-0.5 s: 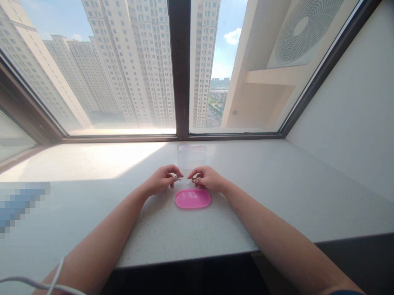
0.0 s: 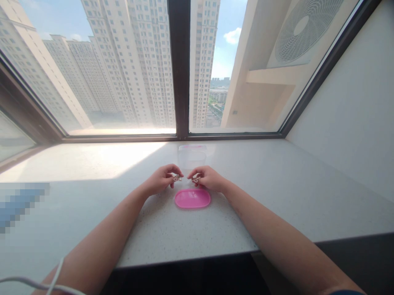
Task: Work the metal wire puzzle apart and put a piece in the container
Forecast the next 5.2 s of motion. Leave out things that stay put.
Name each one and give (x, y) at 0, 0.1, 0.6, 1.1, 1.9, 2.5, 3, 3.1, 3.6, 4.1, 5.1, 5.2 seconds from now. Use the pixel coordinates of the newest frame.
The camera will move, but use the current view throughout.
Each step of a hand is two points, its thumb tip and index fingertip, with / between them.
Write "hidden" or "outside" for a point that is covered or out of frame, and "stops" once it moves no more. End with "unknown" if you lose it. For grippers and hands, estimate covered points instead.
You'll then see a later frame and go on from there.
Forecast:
looped metal wire puzzle piece: (176, 178) (176, 178) (177, 177) (180, 170) (180, 170) (180, 171) stops
looped metal wire puzzle piece: (195, 180) (195, 180) (195, 178) (191, 171) (190, 171) (191, 172) (191, 171) (191, 171) (191, 171) (193, 171) stops
right hand: (194, 182)/(189, 179) (194, 182)/(189, 179) (192, 181)/(189, 179) (190, 180)/(190, 178) (191, 179)/(191, 176) (191, 179)/(191, 177) (191, 178)/(191, 176) (191, 178)/(191, 176) (192, 177)/(192, 176) (192, 177)/(193, 175) stops

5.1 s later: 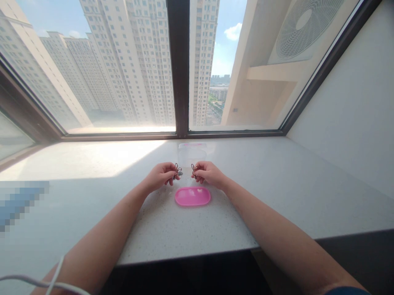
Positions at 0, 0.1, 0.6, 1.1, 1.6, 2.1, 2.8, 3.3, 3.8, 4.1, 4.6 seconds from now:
left hand: (178, 173)/(177, 174) (178, 173)/(177, 174) (177, 175)/(176, 174) (178, 173)/(176, 174) (177, 174)/(177, 175) (178, 173)/(177, 174) (179, 173)/(177, 173) (176, 174)/(176, 173) (176, 173)/(176, 172) (176, 171)/(176, 163) (178, 169)/(177, 161)
right hand: (194, 174)/(196, 173) (194, 175)/(195, 173) (195, 175)/(195, 172) (196, 176)/(194, 173) (196, 174)/(193, 170) (197, 175)/(193, 170) (197, 174)/(192, 171) (197, 174)/(194, 170) (197, 173)/(194, 170) (198, 172)/(191, 164) (194, 172)/(190, 161)

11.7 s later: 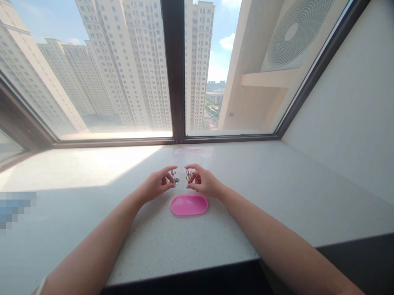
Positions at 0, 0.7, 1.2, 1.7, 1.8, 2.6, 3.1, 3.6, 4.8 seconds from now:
left hand: (174, 185)/(177, 169) (175, 185)/(177, 167) (175, 185)/(177, 168) (174, 184)/(176, 166) (173, 183)/(177, 166) (171, 181)/(176, 166) (170, 181)/(176, 166) (172, 178)/(176, 169) (174, 181)/(170, 175)
right hand: (188, 189)/(185, 169) (188, 189)/(185, 170) (188, 189)/(185, 170) (189, 188)/(185, 170) (189, 187)/(185, 170) (192, 181)/(187, 162) (193, 178)/(188, 162) stops

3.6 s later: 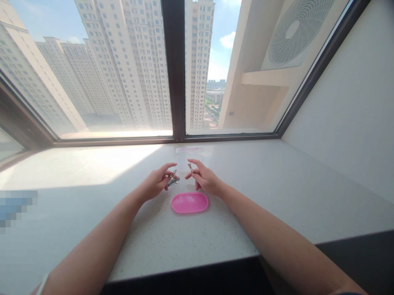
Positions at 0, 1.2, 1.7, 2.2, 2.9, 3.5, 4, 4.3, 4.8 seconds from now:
looped metal wire puzzle piece: (174, 175) (173, 171) (172, 172) (169, 168) stops
left hand: (172, 177)/(177, 167) (175, 179)/(171, 174) (173, 178)/(174, 162) (172, 174)/(170, 168) (173, 173)/(167, 173) (173, 172)/(167, 173) (174, 171)/(169, 172) (174, 171)/(171, 168) (174, 171)/(172, 166)
right hand: (193, 175)/(188, 161) (193, 175)/(187, 166) (191, 175)/(185, 171) (192, 175)/(188, 178) (193, 174)/(191, 177) (192, 175)/(191, 179) (191, 176)/(191, 178) (190, 176)/(191, 177) (190, 177)/(194, 176)

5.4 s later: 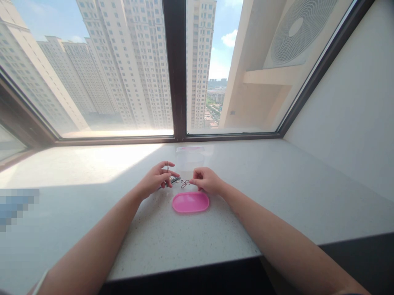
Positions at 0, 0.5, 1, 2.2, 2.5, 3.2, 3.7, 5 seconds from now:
looped metal wire puzzle piece: (167, 168) (168, 167) (168, 167) (169, 168) (169, 167) (175, 170) (174, 169) (173, 168)
looped metal wire puzzle piece: (185, 184) (184, 181) (193, 182) (186, 179) (185, 177) (189, 178) (190, 170) (188, 172)
left hand: (174, 174)/(175, 167) (175, 174)/(175, 168) (175, 174)/(175, 169) (175, 174)/(174, 171) (175, 173)/(174, 171) (180, 176)/(182, 171) (179, 175)/(176, 173) (178, 176)/(174, 175)
right hand: (189, 182)/(197, 182) (191, 179)/(196, 179) (193, 178)/(196, 172) (190, 180)/(187, 180) (191, 179)/(191, 176) (191, 183)/(187, 180) stops

